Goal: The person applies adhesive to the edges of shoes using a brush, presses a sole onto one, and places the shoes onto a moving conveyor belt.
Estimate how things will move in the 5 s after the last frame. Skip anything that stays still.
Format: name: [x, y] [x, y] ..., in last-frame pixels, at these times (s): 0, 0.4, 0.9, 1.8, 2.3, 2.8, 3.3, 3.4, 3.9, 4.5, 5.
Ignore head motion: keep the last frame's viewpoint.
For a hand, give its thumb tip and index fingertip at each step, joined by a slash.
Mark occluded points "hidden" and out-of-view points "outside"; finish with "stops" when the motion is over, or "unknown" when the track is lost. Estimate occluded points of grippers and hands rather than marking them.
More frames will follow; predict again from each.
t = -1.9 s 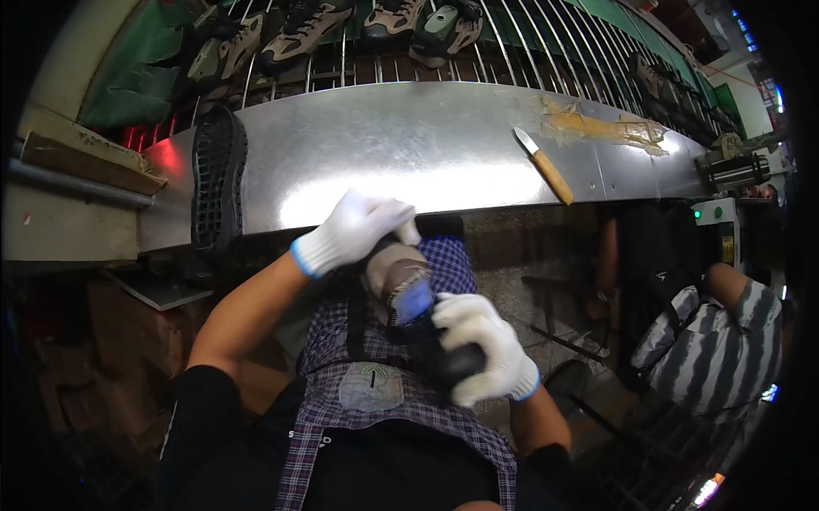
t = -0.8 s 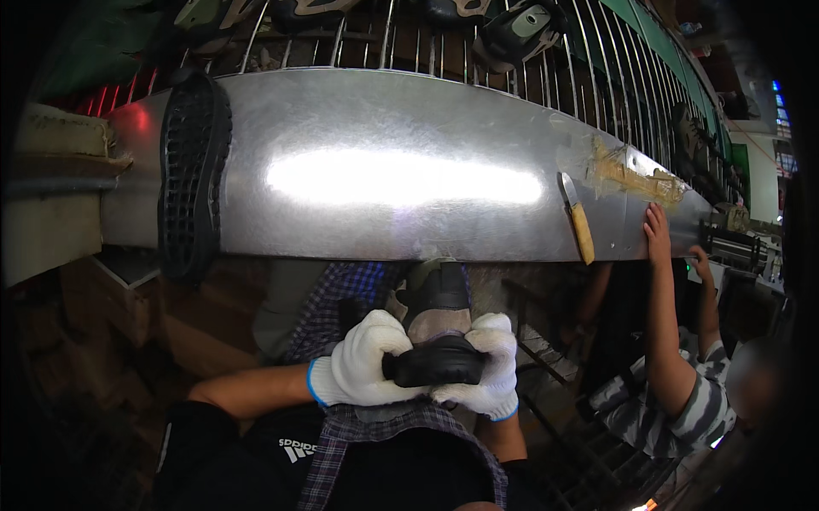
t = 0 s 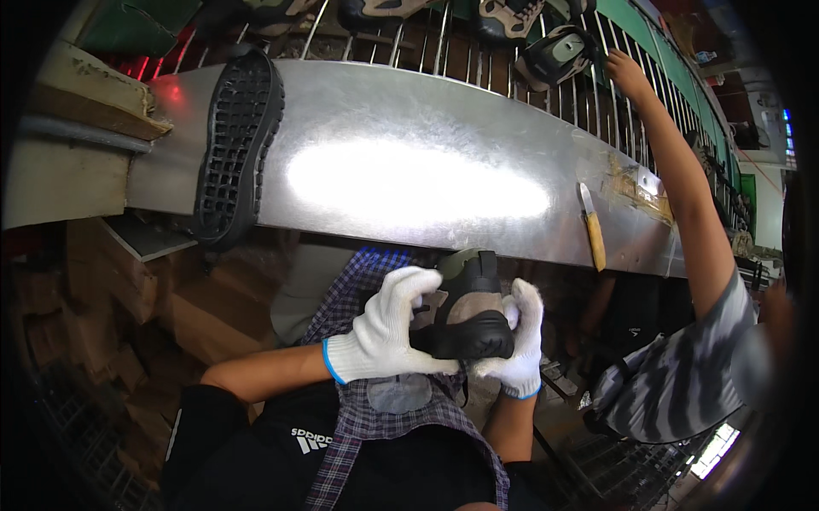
tan and black hiking shoe: [470, 309] [396, 364] [417, 372] [485, 200] [457, 181] [488, 179] [493, 163] [498, 169] [482, 195] [461, 133] [379, 191]
knife with wooden handle: [592, 227] [592, 227] [592, 227] [592, 227] [592, 227] [592, 213] [463, 206] [462, 215] [536, 241] [606, 208] [359, 354]
left hand: [450, 366]/[435, 279] [413, 304]/[427, 322] [436, 308]/[439, 329] [453, 277]/[506, 238] [482, 268]/[522, 230] [425, 200]/[437, 102] [448, 191]/[462, 114] [447, 194]/[465, 122] [425, 225]/[463, 134] [425, 44]/outside [307, 167]/[333, 82]
right hand: [468, 381]/[516, 283] [380, 418]/[402, 359] [401, 418]/[430, 340] [581, 219]/[544, 172] [537, 196]/[549, 173] [588, 234]/[599, 219] [445, 227]/[460, 218] [448, 234]/[481, 230] [499, 223]/[494, 228] [503, 199]/[545, 156] [366, 309]/[373, 257]

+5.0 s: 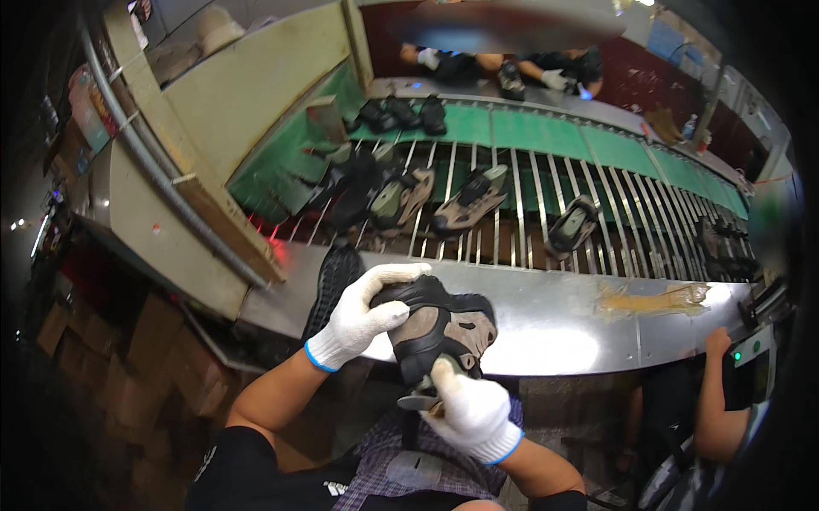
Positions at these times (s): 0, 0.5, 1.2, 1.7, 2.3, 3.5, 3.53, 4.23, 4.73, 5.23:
tan and black hiking shoe: [438, 327] [424, 334] [442, 327] [435, 329] [414, 325] [578, 285] [591, 272] [645, 236] stops
tan and black hiking shoe: [572, 226] [572, 226] [572, 226] [572, 226] [572, 226] [572, 226] [572, 226] [588, 226] [509, 349] [477, 415]
black rubber sole: [334, 284] [334, 284] [334, 284] [334, 284] [334, 284] [334, 284] [334, 284] [334, 284] [334, 284] [328, 333]
knife with wooden handle: [424, 404] [434, 349] [420, 351] [559, 332] [572, 340] stops
left hand: [405, 311]/[414, 274] [391, 329]/[381, 302] [431, 352]/[439, 299] [427, 352]/[427, 298] [398, 360]/[369, 328] [483, 370]/[494, 320] [469, 364]/[476, 321] [414, 334]/[414, 324] [361, 260]/[357, 238] [345, 291]/[353, 280]
right hand: [428, 402]/[434, 359] [427, 372]/[438, 344] [433, 354]/[451, 349] [553, 343]/[571, 337] [465, 342]/[486, 299] [526, 301]/[564, 282] [547, 290]/[582, 275] [580, 230]/[594, 229] [503, 406]/[541, 368] [502, 405]/[500, 416]

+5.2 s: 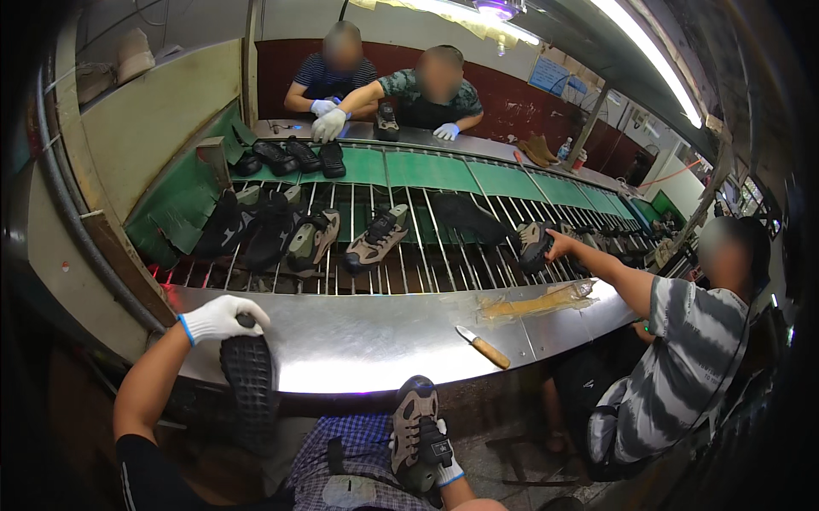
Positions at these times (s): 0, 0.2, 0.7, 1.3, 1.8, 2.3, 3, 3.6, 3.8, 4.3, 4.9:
tan and black hiking shoe: [417, 432] [417, 424] [417, 460] [397, 463] [403, 462] [404, 459] [401, 461] [382, 461] [384, 460] [425, 458] [432, 467]
black rubber sole: [250, 381] [267, 390] [371, 430] [368, 420] [375, 418] [376, 414] [378, 418] [372, 402] [377, 404] [383, 426] [378, 437]
left hand: [258, 334]/[263, 322] [280, 361]/[284, 354] [415, 393]/[410, 398] [399, 385]/[399, 398] [407, 401]/[401, 410] [406, 400]/[401, 407] [398, 413]/[401, 408] [347, 418]/[351, 408] [344, 423]/[354, 411] [404, 403]/[430, 394] [426, 403]/[444, 398]
right hand: [435, 419]/[437, 428] [441, 406]/[409, 413] [442, 441]/[406, 439] [419, 449]/[392, 446] [423, 449]/[397, 449] [424, 447]/[400, 445] [412, 448]/[392, 440] [390, 455]/[371, 448] [391, 455]/[373, 446] [452, 450]/[410, 452] [459, 455]/[434, 452]

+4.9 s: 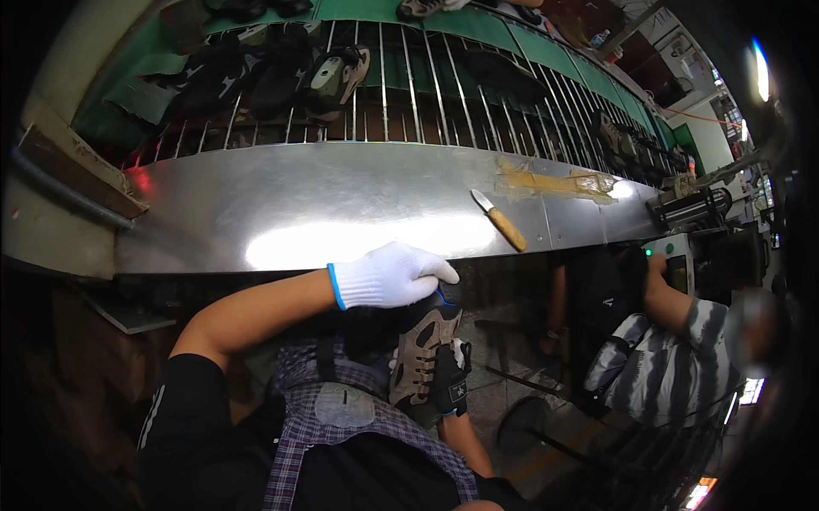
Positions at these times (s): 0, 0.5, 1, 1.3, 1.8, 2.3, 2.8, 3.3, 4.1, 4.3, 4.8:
tan and black hiking shoe: [427, 360] [433, 360] [436, 362] [443, 342] [415, 342] [399, 311] [336, 339] [344, 339] [345, 352] [343, 351] [340, 336]
black rubber sole: [374, 332] [404, 347] [414, 330] [422, 308] [360, 356] [352, 324] [379, 323] [395, 351] [399, 364] [397, 369] [379, 320]
left hand: [429, 284]/[449, 279] [416, 324]/[458, 288] [403, 346]/[428, 284] [416, 352]/[417, 273] [420, 342]/[453, 262] [404, 314]/[416, 225] [326, 313]/[340, 252] [343, 312]/[357, 258] [372, 264]/[355, 269] [368, 260]/[351, 268] [335, 232]/[345, 235]
right hand: [454, 343]/[429, 337] [449, 355]/[437, 343] [456, 355]/[446, 343] [462, 334]/[452, 326] [419, 314]/[403, 304] [419, 296]/[394, 290] [383, 379]/[387, 336] [359, 270]/[355, 242] [379, 292]/[377, 261] [376, 300]/[371, 264] [357, 342]/[373, 280]

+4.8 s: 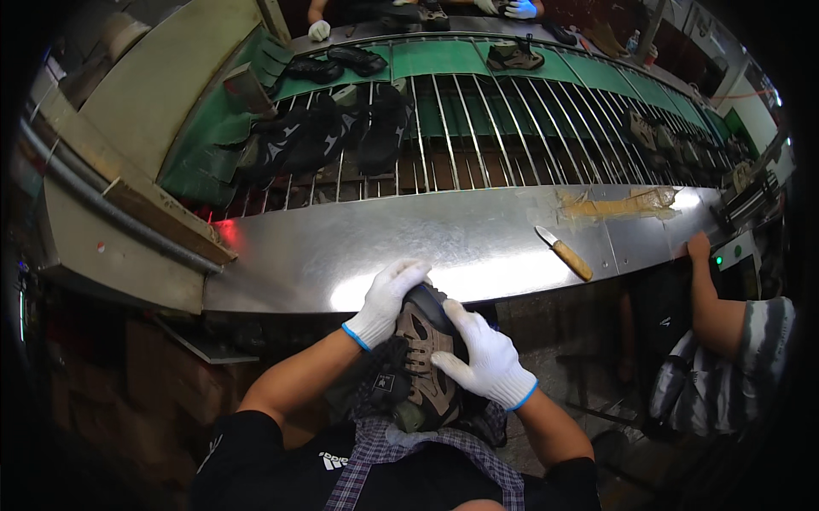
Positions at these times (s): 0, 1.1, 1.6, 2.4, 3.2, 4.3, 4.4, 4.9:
tan and black hiking shoe: [420, 358] [469, 358] [451, 343] [495, 328] [503, 333] [477, 379] [475, 381] [468, 396]
black rubber sole: [456, 342] [489, 363] [492, 368] [506, 370] [509, 359] [484, 406] [481, 409] [477, 427]
left hand: [416, 268]/[424, 270] [470, 375]/[472, 332] [463, 311]/[462, 301] [503, 383]/[488, 352] [507, 378]/[476, 336] [487, 324]/[487, 353] [485, 331]/[485, 358] [458, 334]/[467, 362]
right hand: [435, 362]/[449, 305] [497, 336]/[491, 298] [519, 379]/[510, 374] [504, 402]/[523, 350] [517, 389]/[528, 335] [473, 437]/[496, 353] [472, 438]/[495, 355] [475, 451]/[504, 352]

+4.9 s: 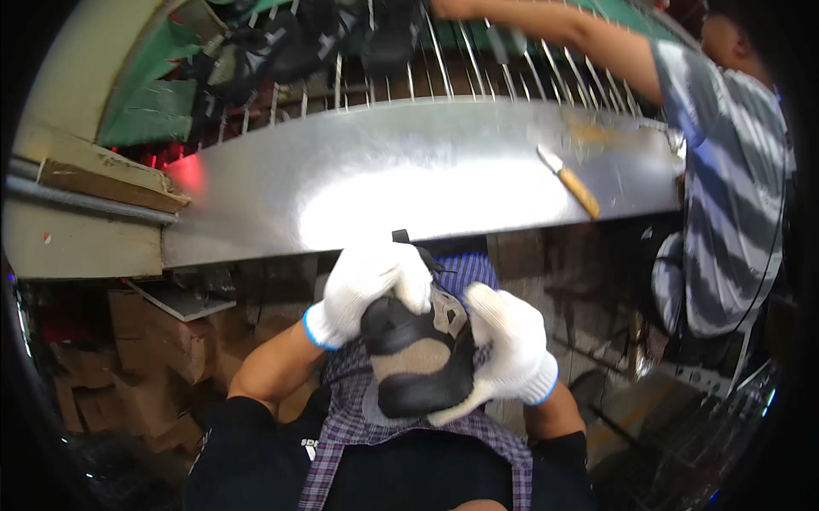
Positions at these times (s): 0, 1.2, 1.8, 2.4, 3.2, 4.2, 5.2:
tan and black hiking shoe: [416, 347] [459, 185] [382, 167] [389, 163] [385, 169] [341, 163] [357, 176]
black rubber sole: [429, 388] [472, 154] [388, 127] [391, 133] [390, 135] [325, 121] [356, 147]
knife with wooden handle: [569, 181] [569, 181] [529, 155] [403, 169] [424, 163] [361, 247] [330, 211]
left hand: [397, 267]/[414, 303] [490, 256]/[511, 206] [361, 184]/[347, 128] [376, 206]/[355, 136] [365, 204]/[352, 139] [286, 161]/[280, 129] [341, 209]/[327, 146]
right hand: [432, 412]/[461, 291] [540, 197]/[543, 174] [533, 160]/[534, 140] [406, 182]/[417, 183] [424, 168]/[440, 168] [357, 245]/[349, 198] [340, 221]/[360, 206]

